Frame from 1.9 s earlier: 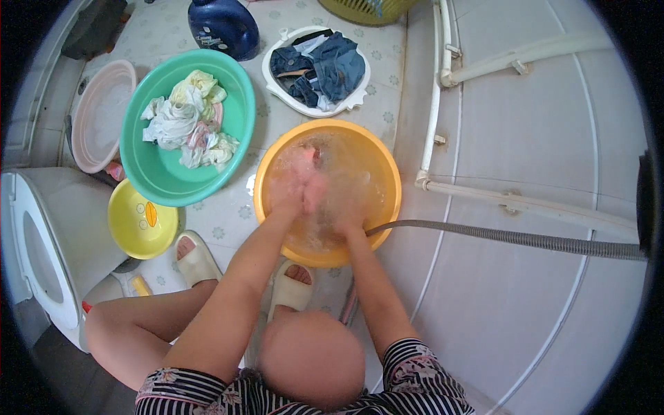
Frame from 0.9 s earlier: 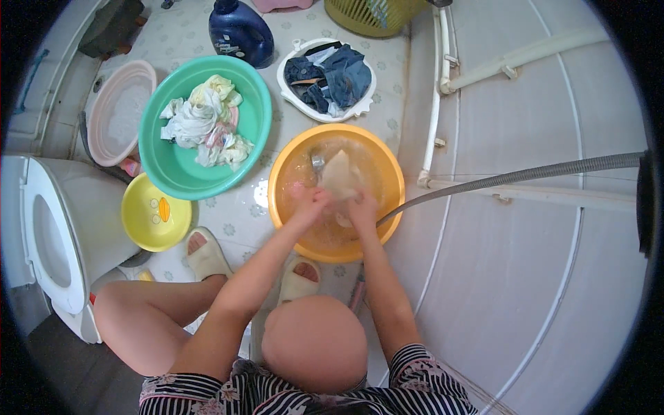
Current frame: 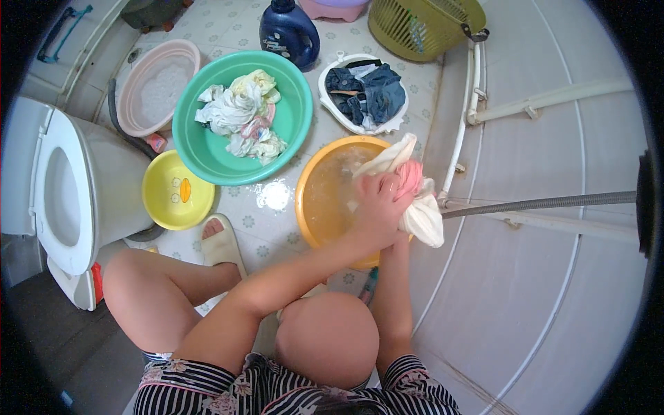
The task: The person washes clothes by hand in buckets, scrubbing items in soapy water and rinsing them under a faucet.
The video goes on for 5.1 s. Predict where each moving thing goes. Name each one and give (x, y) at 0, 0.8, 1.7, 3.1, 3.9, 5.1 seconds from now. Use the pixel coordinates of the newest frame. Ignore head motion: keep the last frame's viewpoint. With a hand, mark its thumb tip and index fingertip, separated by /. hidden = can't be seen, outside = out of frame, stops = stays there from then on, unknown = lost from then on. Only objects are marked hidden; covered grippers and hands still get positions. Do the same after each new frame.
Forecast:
small pink cloth: (408, 177) (243, 93) (203, 129) stops
cream garment: (413, 197) (248, 115) (224, 154) stops
chrome shower head with hose: (351, 168) (351, 168) (283, 101) (268, 139) (267, 139) (253, 140)
blue denim shorts: (368, 93) (368, 93) (368, 93) (368, 93) (371, 93) (354, 200)
left hand: (409, 220)/(411, 198) (227, 108)/(210, 105) (261, 169)/(255, 165) (290, 138)/(283, 119) (282, 125)/(282, 117) (341, 226)/(348, 193)
right hand: (409, 187)/(395, 174) (348, 196)/(351, 188) (308, 151)/(317, 146) (377, 206)/(387, 195) (373, 117)/(386, 107) (362, 221)/(387, 201)

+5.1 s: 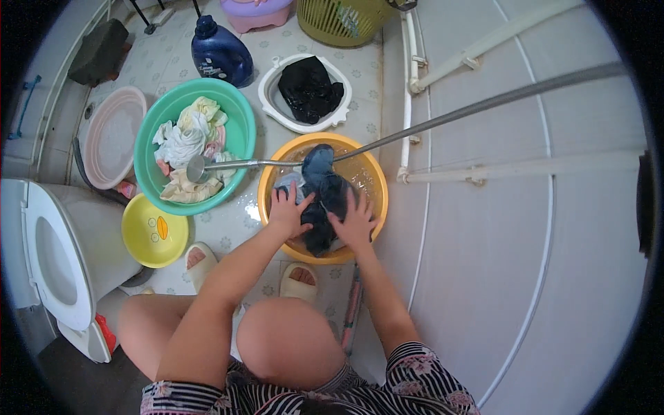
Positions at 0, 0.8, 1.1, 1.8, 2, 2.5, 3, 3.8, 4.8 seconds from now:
black garment: (310, 89) (310, 89) (314, 88) (328, 74) (354, 64) (376, 121) (360, 173) (332, 199) (336, 190)
white and grey collapsible basin: (305, 93) (305, 93) (305, 93) (305, 93) (305, 93) (305, 93) (305, 93) (306, 93) (332, 101)
left hand: (317, 226)/(317, 193) (309, 210)/(308, 195) (327, 224)/(335, 199) (310, 130)/(295, 106) (323, 117)/(310, 89) (369, 129)/(358, 98) (319, 181)/(330, 142) (290, 217)/(286, 216) (325, 213)/(327, 187)
right hand: (336, 217)/(356, 192) (317, 183)/(321, 181) (319, 118)/(322, 110) (360, 38)/(363, 41) (410, 33)/(405, 26) (379, 114)/(360, 103) (384, 143)/(368, 134) (339, 97)/(340, 101) (338, 189)/(344, 178)

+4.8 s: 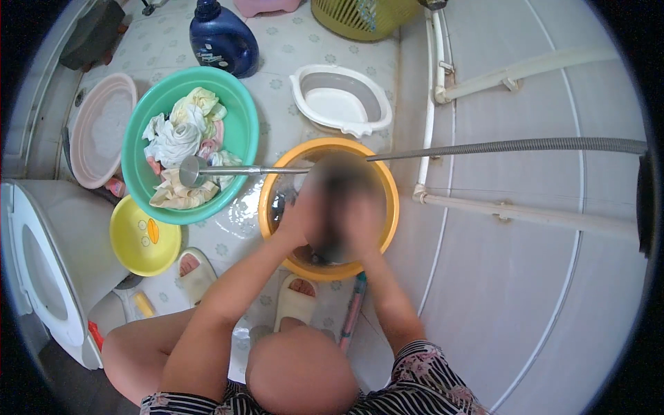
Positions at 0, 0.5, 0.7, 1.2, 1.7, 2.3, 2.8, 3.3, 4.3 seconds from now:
blue denim shorts: (307, 218) (302, 219) (316, 223) (330, 222) (306, 208) (361, 264) (346, 254) (311, 220) (410, 238)
black garment: (337, 202) (326, 203) (339, 212) (391, 203) (353, 190) stops
left hand: (323, 224)/(326, 197) (307, 217)/(298, 196) (306, 222)/(309, 194) (297, 223)/(292, 207) (294, 206)/(299, 187) (295, 226)/(300, 194) (295, 220)/(296, 207) (299, 218)/(301, 192) (357, 225)/(355, 215)
right hand: (340, 200)/(347, 189) (325, 198)/(336, 186) (350, 198)/(360, 195) (396, 202)/(409, 205) (328, 243)/(334, 234) (416, 249)/(431, 254) (389, 230)/(397, 228) (322, 238)/(327, 212) (439, 217)/(427, 198)

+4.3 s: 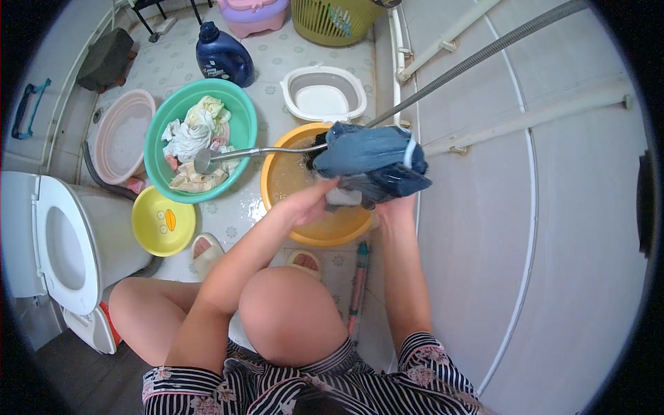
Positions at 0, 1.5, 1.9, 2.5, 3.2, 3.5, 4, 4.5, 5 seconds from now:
blue denim shorts: (371, 164) (333, 73) (310, 72) stops
black garment: (317, 151) (317, 151) (317, 151) (321, 148) (303, 173) (312, 161) (324, 172) (315, 181) (309, 173)
left hand: (337, 176)/(338, 174) (279, 180)/(273, 174) (272, 205)/(260, 181) (321, 189)/(324, 169) (302, 219)/(307, 184) (323, 190)/(326, 174) (313, 193)/(306, 172) (317, 221)/(323, 191) (323, 192)/(322, 177)
right hand: (404, 157)/(392, 144) (360, 73)/(355, 82) (331, 120)/(340, 117) (336, 165)/(339, 164) (311, 190)/(323, 169) (346, 164)/(332, 166) (360, 177)/(351, 174) (327, 198)/(335, 174) (329, 210)/(339, 178)

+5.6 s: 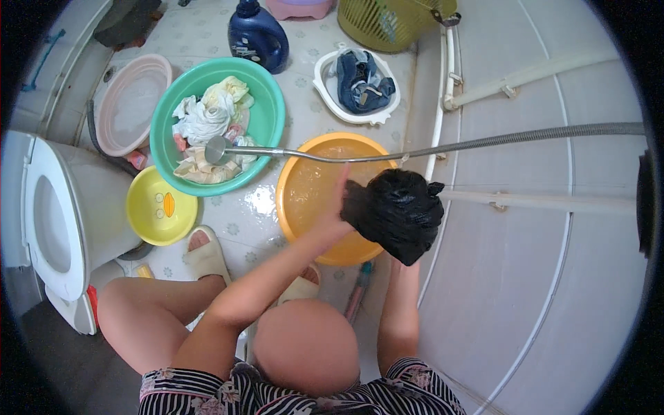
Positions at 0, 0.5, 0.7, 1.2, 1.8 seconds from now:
black garment: (396, 213) (383, 218) (385, 225) (385, 238) (374, 148)
left hand: (373, 217)/(356, 174) (383, 266)/(384, 239) (381, 265)/(381, 238) (378, 266)/(373, 237) (287, 185)/(277, 159)
right hand: (392, 202)/(393, 192) (378, 219)/(373, 209) (384, 219)/(377, 210) (363, 225)/(363, 212) (397, 152)/(376, 142)

